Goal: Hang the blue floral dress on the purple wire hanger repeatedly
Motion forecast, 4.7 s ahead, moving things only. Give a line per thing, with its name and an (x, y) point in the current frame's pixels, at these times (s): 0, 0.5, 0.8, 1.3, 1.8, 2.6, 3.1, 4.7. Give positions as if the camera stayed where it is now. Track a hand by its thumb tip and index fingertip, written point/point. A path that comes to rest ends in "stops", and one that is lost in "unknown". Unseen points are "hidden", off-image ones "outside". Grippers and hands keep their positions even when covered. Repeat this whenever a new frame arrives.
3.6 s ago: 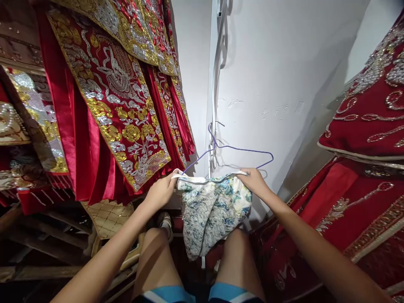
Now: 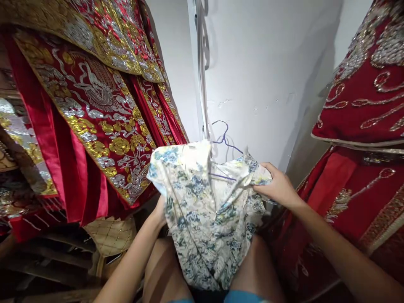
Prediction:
blue floral dress: (205, 215) (205, 217) (200, 205) (202, 206) (200, 214) (211, 200) (204, 201) (208, 196)
purple wire hanger: (222, 151) (207, 158) stops
left hand: (172, 179)/(187, 179) (190, 216)/(188, 211) (199, 223)/(195, 216) (202, 227)/(197, 217) (185, 221)/(176, 217) (212, 233)/(214, 236) (217, 237)/(218, 241) (150, 179)/(153, 178)
right hand: (254, 185)/(255, 170) (247, 199)/(252, 179) (219, 221)/(218, 230) (212, 221)/(212, 231) (222, 227)/(225, 238) (208, 229)/(212, 237) (214, 180)/(216, 184) (218, 221)/(219, 229)

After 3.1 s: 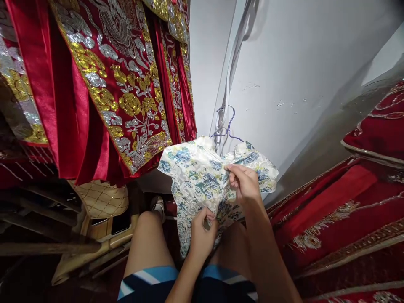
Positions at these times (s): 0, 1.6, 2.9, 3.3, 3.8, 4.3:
blue floral dress: (208, 185) (211, 181) (244, 225) (228, 242) (200, 204) (212, 200)
left hand: (213, 221)/(214, 225) (153, 152)/(158, 150) (227, 186)/(228, 181) (210, 227)/(197, 237) (168, 186)/(155, 203) (172, 164)/(172, 171)
right hand: (227, 166)/(226, 171) (217, 207)/(218, 214) (255, 191)/(238, 198) (240, 232)/(244, 230) (231, 161)/(224, 159) (250, 172)/(254, 180)

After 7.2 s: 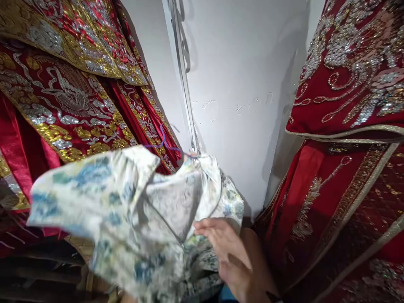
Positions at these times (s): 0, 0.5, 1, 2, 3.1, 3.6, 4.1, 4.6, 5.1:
blue floral dress: (151, 223) (186, 216) (183, 215) (203, 199) (194, 204) (202, 209) (229, 261) (212, 265) (187, 214)
right hand: (219, 269)/(205, 224) (209, 232)/(207, 233) (196, 229)/(196, 233) (199, 229)/(198, 240) (194, 185)/(195, 193) (213, 224)/(216, 238) (223, 228)/(210, 240) (217, 248)/(203, 236) (209, 174)/(209, 179)

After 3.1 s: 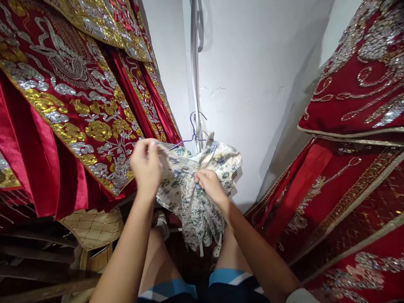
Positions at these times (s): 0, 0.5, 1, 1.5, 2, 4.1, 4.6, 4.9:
blue floral dress: (197, 192) (202, 198) (229, 247) (212, 249) (187, 202) (209, 184) (148, 252) (181, 207)
purple wire hanger: (193, 141) (193, 141) (193, 141) (193, 141) (193, 141) (174, 145) (191, 153) (202, 158)
left hand: (153, 144)/(158, 144) (164, 205)/(162, 205) (240, 241)/(245, 239) (197, 255)/(187, 252) (157, 184)/(159, 185) (164, 170)/(163, 171) unknown
right hand: (197, 174)/(198, 181) (214, 212)/(215, 225) (224, 216)/(209, 227) (220, 235)/(206, 223) (212, 164)/(211, 169) (233, 152)/(224, 146) (203, 216)/(194, 182) (228, 193)/(229, 167)

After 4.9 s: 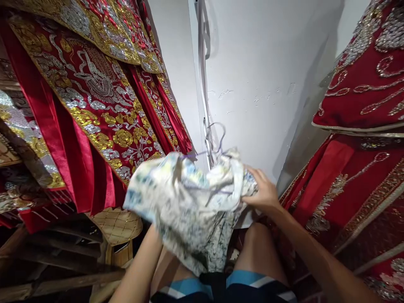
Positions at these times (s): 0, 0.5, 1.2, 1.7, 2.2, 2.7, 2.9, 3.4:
blue floral dress: (196, 206) (210, 198) (204, 197) (204, 201) (210, 192) stops
purple wire hanger: (215, 158) (207, 149) stops
right hand: (241, 193)/(241, 167) (242, 173)/(246, 151) (217, 202)/(225, 215) (224, 202)/(229, 210) (223, 218)/(226, 225) (225, 218)/(225, 220) (229, 218)/(230, 222) (224, 151)/(227, 156)

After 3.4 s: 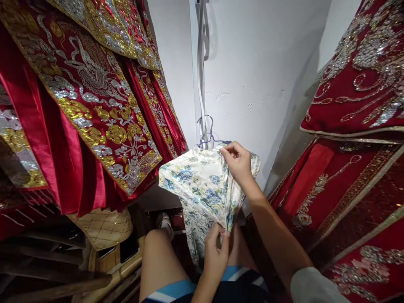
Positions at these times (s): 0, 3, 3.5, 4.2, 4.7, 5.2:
blue floral dress: (205, 194) hidden (238, 253) (228, 237) (201, 213) (207, 195)
left hand: (226, 232)/(225, 242) (178, 221)/(190, 209) (214, 268)/(212, 248) (183, 240)/(175, 240) (164, 201)/(169, 196) (180, 156)/(184, 153)

